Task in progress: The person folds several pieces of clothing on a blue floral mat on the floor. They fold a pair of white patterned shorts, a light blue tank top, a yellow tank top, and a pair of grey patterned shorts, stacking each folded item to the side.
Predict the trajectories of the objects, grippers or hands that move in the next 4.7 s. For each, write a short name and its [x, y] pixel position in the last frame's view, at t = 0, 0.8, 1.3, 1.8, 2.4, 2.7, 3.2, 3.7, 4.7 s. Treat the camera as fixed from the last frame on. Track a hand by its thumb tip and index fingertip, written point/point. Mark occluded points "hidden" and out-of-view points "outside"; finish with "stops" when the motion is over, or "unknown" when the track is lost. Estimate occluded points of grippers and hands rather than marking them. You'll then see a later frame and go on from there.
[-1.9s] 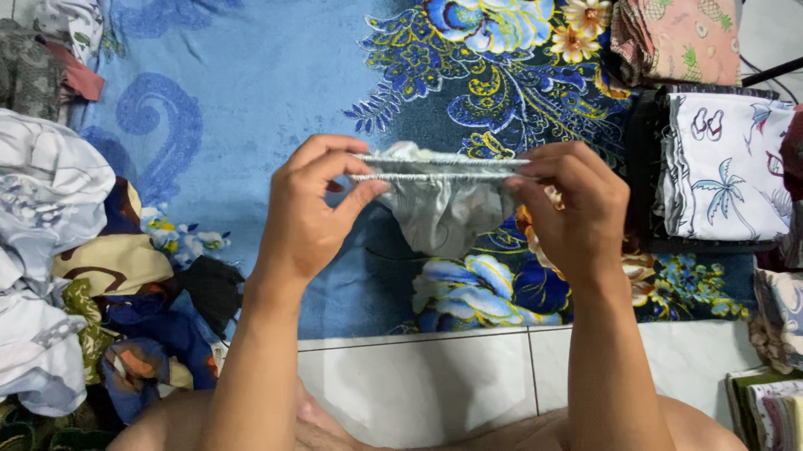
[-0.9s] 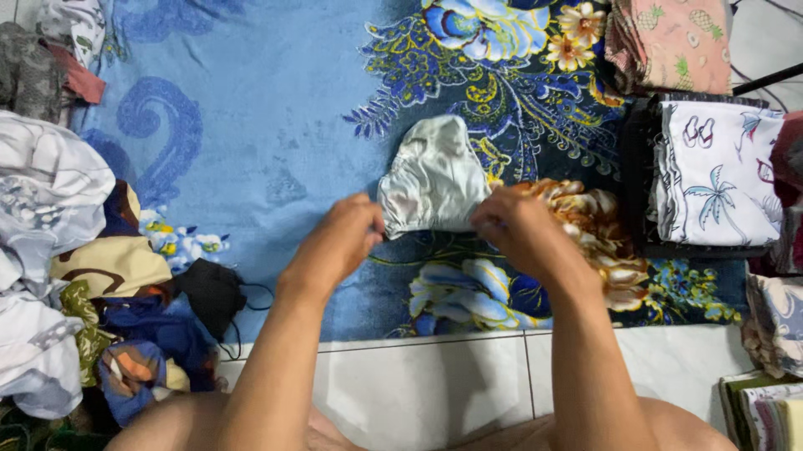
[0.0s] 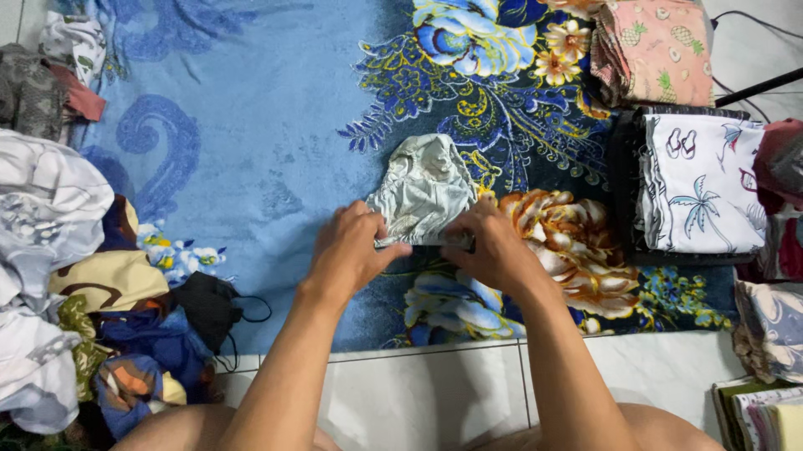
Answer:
pale grey-blue underwear: [423, 192] [434, 189] [438, 181] [424, 199] [424, 201] [426, 204] [407, 205] [406, 208] [459, 208]
left hand: [401, 247]/[382, 236] [436, 187]/[422, 149] [433, 221]/[431, 177] [418, 187]/[381, 170] [408, 209]/[394, 180] [407, 210]/[387, 186] [403, 223]/[384, 179] [395, 227]/[344, 192] [449, 245]/[452, 196]
right hand: [454, 244]/[454, 236] [435, 163]/[452, 164] [442, 150]/[457, 137] [457, 216]/[449, 211] [456, 206]/[458, 182] [459, 212]/[464, 188] [424, 218]/[415, 184] [420, 228]/[419, 194] [482, 212]/[496, 190]

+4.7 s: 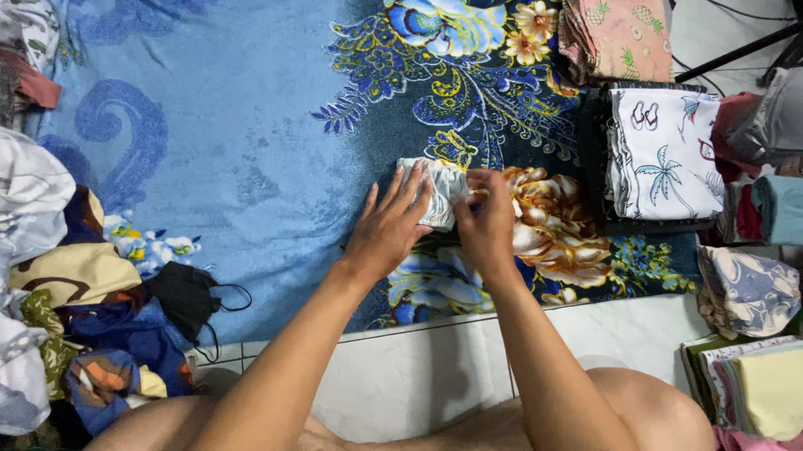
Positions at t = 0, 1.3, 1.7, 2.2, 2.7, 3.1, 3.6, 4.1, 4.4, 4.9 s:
pale grey-blue underwear: [435, 193] [423, 188] [418, 188] [424, 185] [431, 212] [429, 223] [423, 237] [430, 211] [428, 215] [490, 208]
left hand: [427, 231]/[428, 181] [410, 227]/[407, 211] [409, 226]/[408, 214] [405, 219]/[425, 200] [426, 206]/[429, 177] [424, 208]/[415, 189] [419, 200]/[409, 191] [415, 173]/[412, 186] [422, 177]/[415, 188] [495, 165]/[485, 192]
right hand: [458, 196]/[471, 173] [435, 231]/[428, 185] [433, 230]/[427, 185] [435, 233]/[428, 188] [441, 212]/[443, 169] [442, 210]/[432, 183] [436, 217]/[426, 201] [460, 175]/[443, 178] [459, 176]/[431, 190] [569, 175]/[533, 190]

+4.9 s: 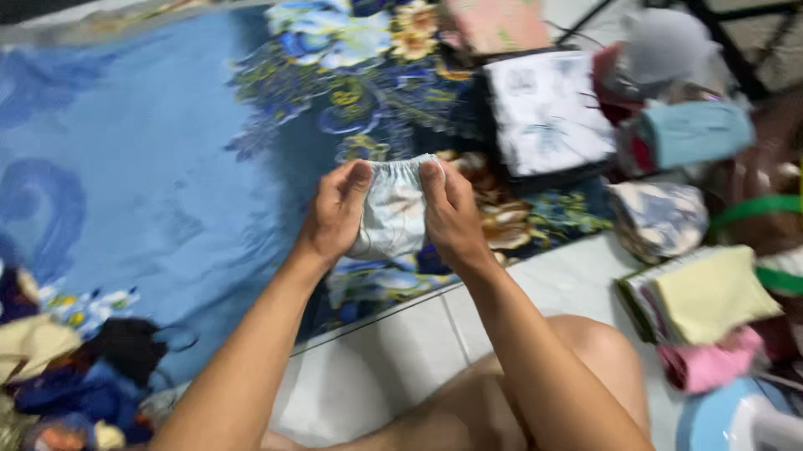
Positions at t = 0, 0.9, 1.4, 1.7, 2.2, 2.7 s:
pale grey-blue underwear: [395, 207] [643, 200] [651, 197] [649, 188] stops
left hand: [365, 168]/[375, 194] [660, 189]/[655, 175] [649, 188]/[649, 178] [613, 172]/[615, 167] [149, 278]/[203, 222] outside
right hand: [427, 162]/[407, 182] [695, 221]/[713, 199] [663, 214]/[689, 194] [720, 212]/[705, 194] [640, 211]/[568, 168] [221, 321]/[163, 260]

